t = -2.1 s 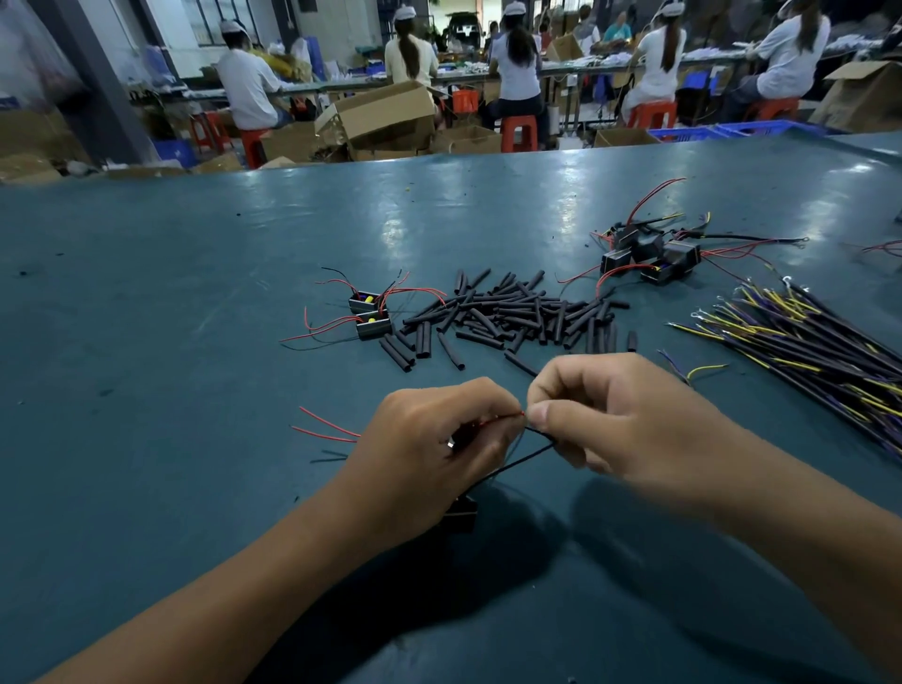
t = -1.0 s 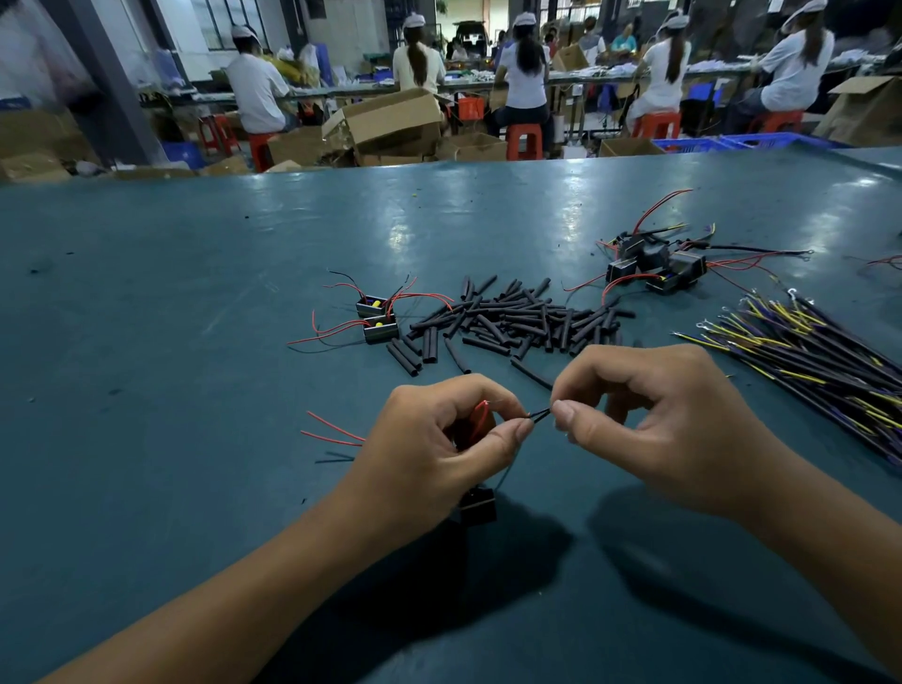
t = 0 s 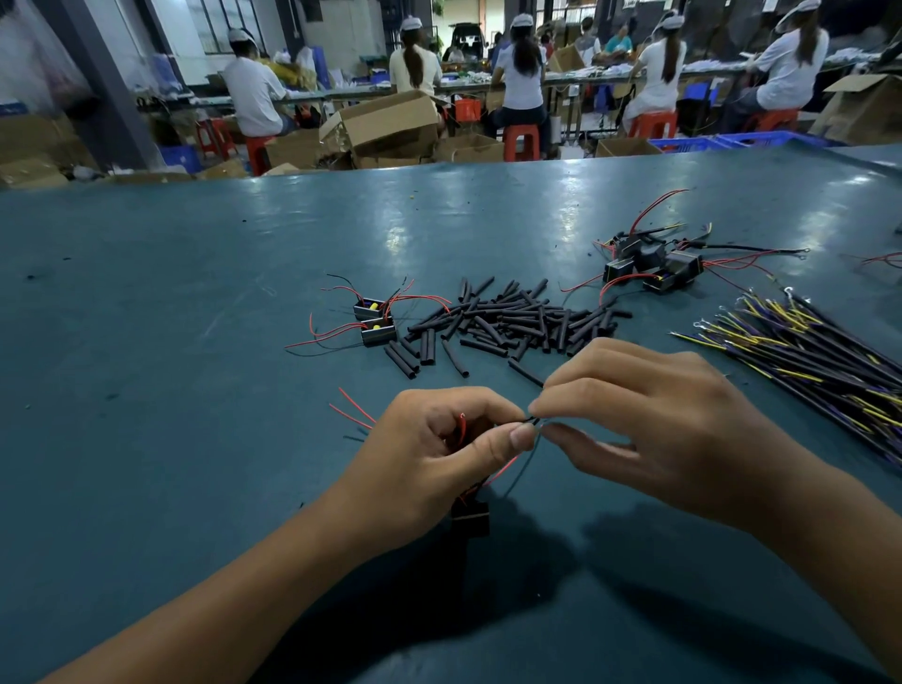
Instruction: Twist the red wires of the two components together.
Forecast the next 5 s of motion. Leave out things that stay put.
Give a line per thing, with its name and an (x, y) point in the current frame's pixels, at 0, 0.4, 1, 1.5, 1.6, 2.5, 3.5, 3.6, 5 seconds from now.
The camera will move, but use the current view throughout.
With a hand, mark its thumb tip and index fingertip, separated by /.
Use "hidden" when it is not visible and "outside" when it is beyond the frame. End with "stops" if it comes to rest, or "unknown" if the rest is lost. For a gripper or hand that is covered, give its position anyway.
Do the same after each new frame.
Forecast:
left hand: (530, 427)/(524, 443) (532, 427)/(527, 450) (527, 425)/(521, 442) (522, 421)/(518, 442) (517, 419)/(512, 445) (517, 414)/(507, 435) (525, 421)/(517, 438) (523, 420)/(515, 436) (520, 433)/(512, 451)
right hand: (546, 408)/(540, 403) (549, 398)/(556, 407) (550, 404)/(554, 422) (552, 417)/(549, 438) (561, 392)/(551, 399) (529, 406)/(544, 427) (543, 409)/(551, 417) (541, 411)/(547, 421) (541, 410)/(540, 411)

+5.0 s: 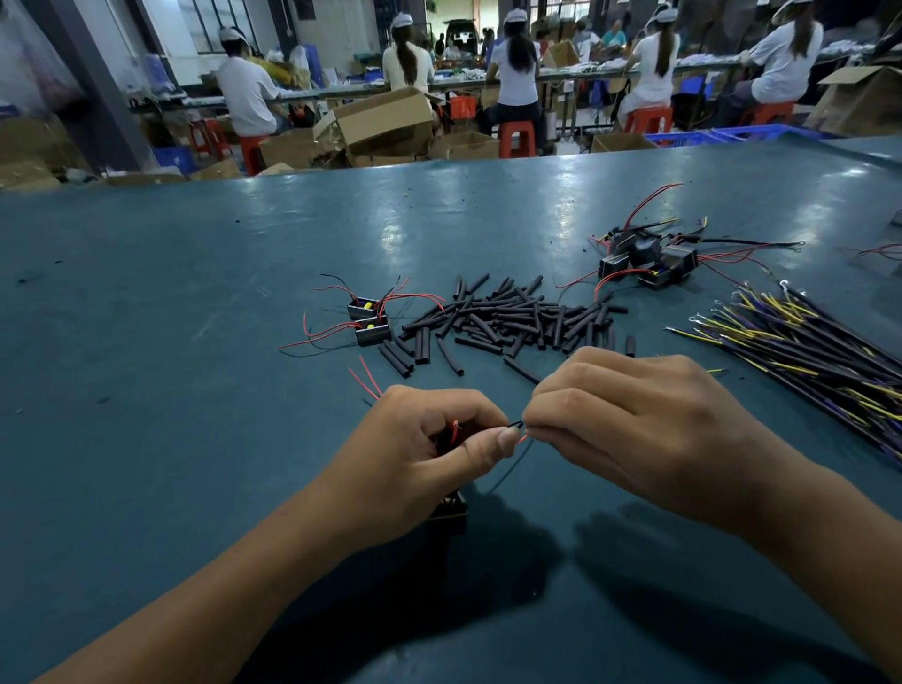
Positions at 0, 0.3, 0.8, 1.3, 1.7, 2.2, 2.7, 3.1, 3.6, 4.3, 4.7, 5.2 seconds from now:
black electronic component with red and black wires: (450, 515) (452, 519) (454, 512) (459, 504) (494, 479) (489, 513) (516, 462) (515, 447) (519, 450) (516, 457) (540, 462) (533, 462)
black electronic component with red and black wires: hidden hidden (452, 439) (452, 425) (442, 436) (432, 447) (428, 455) (458, 458) (463, 478) stops
left hand: (515, 430)/(508, 449) (520, 437)/(510, 461) (516, 423)/(502, 442) (515, 409)/(501, 428) (507, 408)/(499, 379) (457, 475)/(477, 427) (469, 480)/(463, 431) (509, 486)/(473, 438) (513, 416)/(497, 382) (513, 403)/(507, 415) (508, 400)/(505, 415) (508, 406)/(516, 416)
right hand: (536, 407)/(536, 408) (534, 405)/(545, 414) (524, 401)/(541, 424) (550, 363)/(553, 386) (535, 446)/(500, 404) (512, 514)/(471, 471) (521, 475)/(529, 441) (507, 461)/(499, 428) (507, 462)/(497, 429) (506, 464)/(501, 436) (525, 431)/(515, 402) (545, 382)/(527, 399)

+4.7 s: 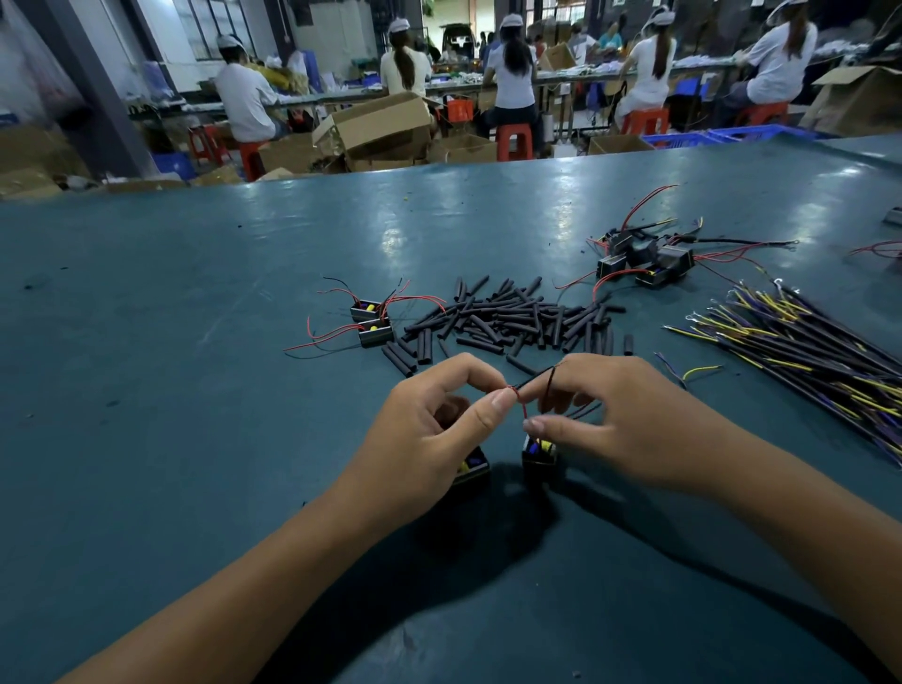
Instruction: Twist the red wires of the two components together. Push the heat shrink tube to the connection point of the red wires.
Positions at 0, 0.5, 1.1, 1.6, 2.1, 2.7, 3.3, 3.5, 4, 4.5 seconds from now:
black electronic component with red and black wires: (540, 454) (533, 452) (509, 463) (510, 465) (507, 463) (510, 469) (502, 468) stops
black heat shrink tube: (521, 367) (521, 367) (521, 367) (521, 367) (527, 371) (532, 375) (578, 309) (541, 359) (523, 363) (527, 362)
left hand: (508, 393)/(505, 408) (508, 398)/(516, 408) (517, 418)/(513, 427) (520, 406)/(520, 431) (523, 412)/(519, 435) (526, 427)/(523, 449) (508, 414)/(517, 431) (505, 408)/(511, 427) stops
right hand: (525, 424)/(515, 396) (544, 376)/(526, 392) (578, 324)/(572, 343) (545, 392)/(498, 375) (528, 383)/(500, 355) (540, 376)/(547, 372) (615, 270)/(619, 268) (578, 341)/(574, 335) (563, 352)/(557, 347) (559, 353)/(560, 353)

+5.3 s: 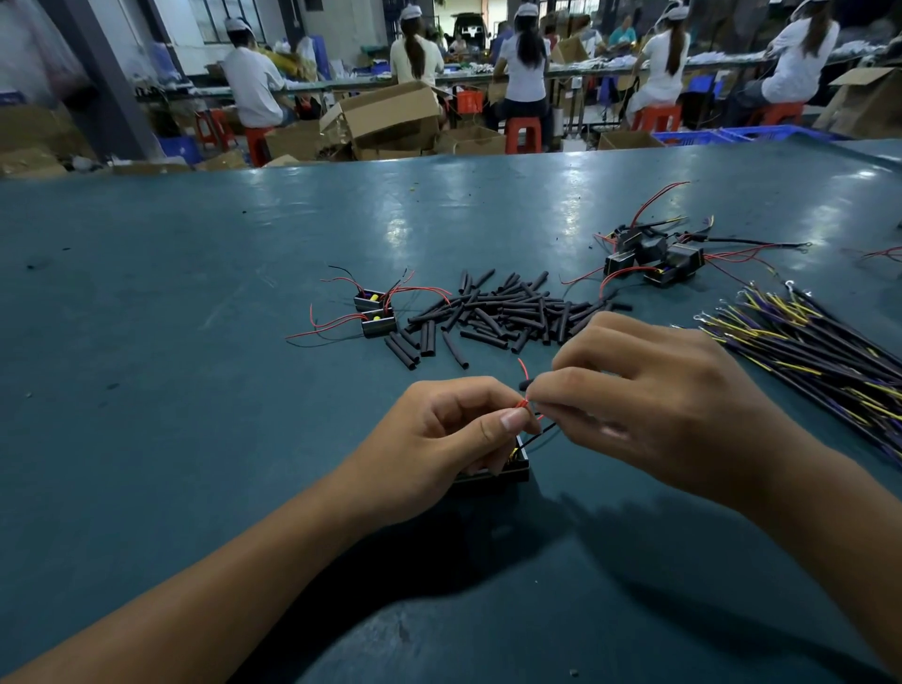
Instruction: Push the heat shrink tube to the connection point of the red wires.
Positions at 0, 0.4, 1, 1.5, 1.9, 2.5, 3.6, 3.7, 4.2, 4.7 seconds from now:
black electronic component with red and black wires: (513, 465) (513, 471) (516, 465) (517, 471) (519, 471) (512, 470) (507, 474) (508, 473) (502, 489) (504, 479)
black heat shrink tube: (527, 385) (530, 391) (553, 437) (553, 434) (553, 432) (550, 413) (557, 433) (552, 434) (546, 432) (555, 439)
left hand: (519, 411)/(532, 432) (520, 413)/(537, 436) (525, 410)/(531, 436) (523, 413)/(533, 443) (526, 416)/(535, 442) (525, 410)/(529, 443) (531, 409)/(530, 430) (522, 405)/(525, 434) (523, 418)/(522, 456) (525, 410)/(521, 437)
right hand: (545, 380)/(542, 384) (560, 384)/(553, 390) (534, 400)/(550, 424) (558, 386)/(556, 401) (551, 409)/(558, 420) (548, 405)/(548, 407) (550, 415)/(552, 430) (543, 408)/(555, 427) (552, 391)/(561, 412) (545, 412)/(549, 428)

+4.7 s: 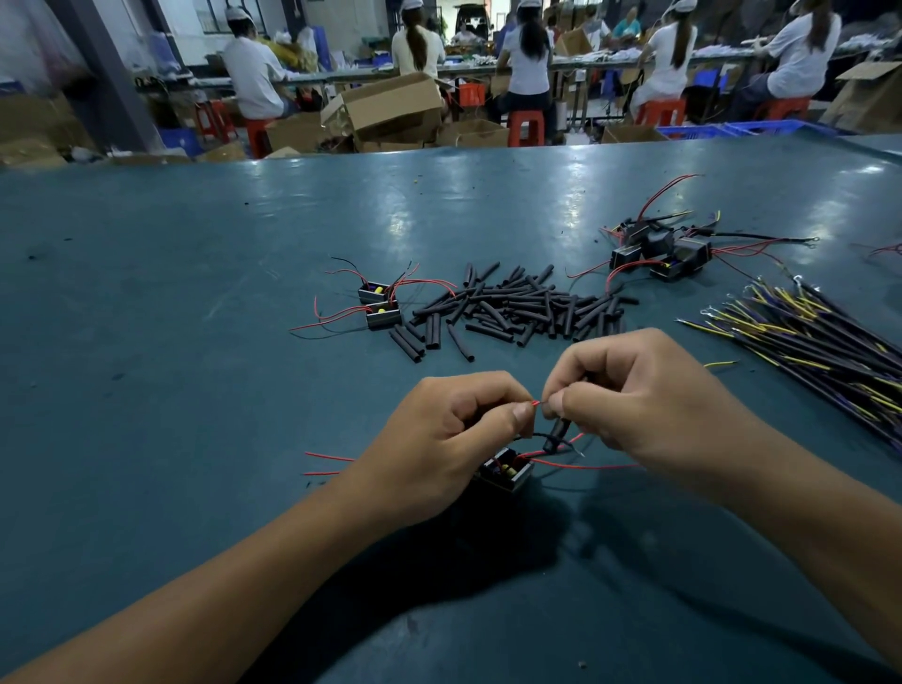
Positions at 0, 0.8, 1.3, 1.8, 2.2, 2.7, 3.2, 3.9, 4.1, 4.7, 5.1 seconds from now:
black electronic component with red and black wires: (507, 472) (508, 471) (526, 476) (530, 475) (542, 474) (531, 462) (525, 466) (544, 477) (538, 473) (524, 455) (541, 448)
black electronic component with red and black wires: (476, 473) (475, 472) (492, 479) (479, 453) (495, 461) (484, 451) (491, 473) (490, 471) (486, 469) (485, 449) (502, 452)
black heat shrink tube: (558, 433) (584, 350) (575, 350) (565, 390) (564, 436) (554, 426) (542, 406) (522, 417) (564, 434) stops
left hand: (528, 403)/(525, 431) (517, 385)/(530, 412) (548, 433)/(559, 394) (532, 464)/(528, 418) (541, 482)/(529, 436) (510, 444)/(514, 412) (541, 432)/(525, 425) (524, 442)/(517, 431) (479, 478)/(495, 431) (519, 480)/(503, 439) (522, 475)/(506, 431)
right hand: (549, 405)/(552, 422) (572, 334)/(582, 362) (569, 357)/(566, 359) (555, 395)/(568, 384) (559, 441)/(557, 440) (543, 433)/(562, 422) (558, 378)/(580, 388) (523, 505)/(517, 447) (536, 493)/(510, 422) (525, 477)/(525, 430) (548, 476)/(516, 407)

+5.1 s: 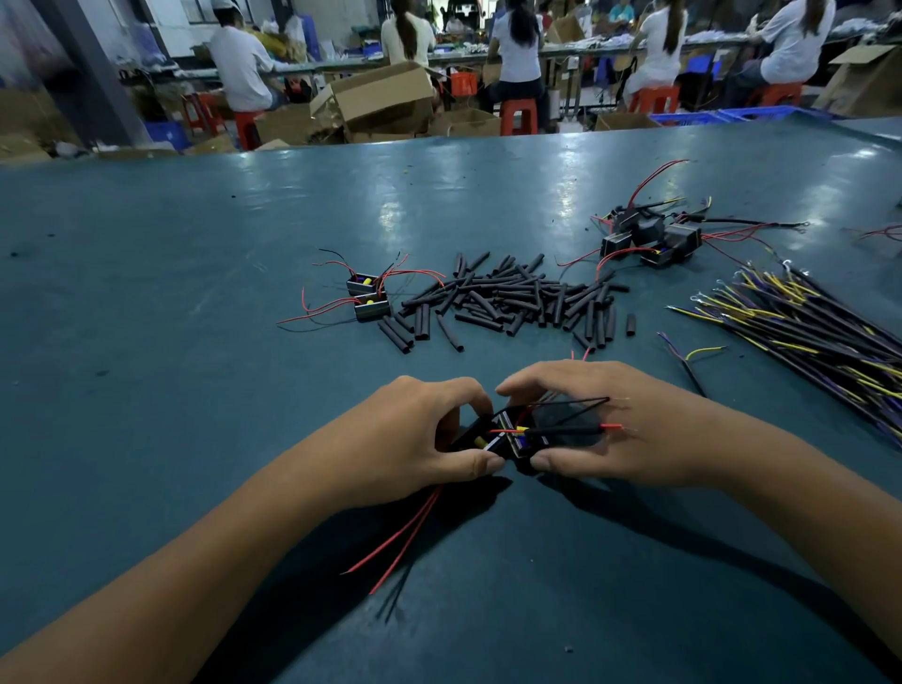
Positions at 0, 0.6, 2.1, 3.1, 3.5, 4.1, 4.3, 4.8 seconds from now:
black electronic component with red and black wires: (526, 434) (522, 421) (522, 458) (524, 467) (520, 462) (518, 450) (504, 439) (504, 446)
black electronic component with red and black wires: (486, 439) (493, 432) hidden hidden hidden (483, 450) (471, 445) (465, 446)
black heat shrink tube: (567, 430) (558, 391) (532, 424) (533, 424) (536, 423) (523, 420) (509, 413) (488, 415)
left hand: (506, 462)/(491, 418) (533, 430)/(517, 391) (530, 431)/(520, 426) (534, 441)/(525, 430) (535, 415)/(539, 422) (525, 397)/(462, 408) (518, 384)/(445, 381) (493, 356)/(470, 405)
right hand: (533, 461)/(501, 394) (532, 412)/(535, 362) (554, 381)/(559, 383) (597, 342)/(587, 326) (582, 353)/(580, 311) (576, 354)/(567, 314) (577, 344)/(576, 335) (584, 315)/(583, 307)

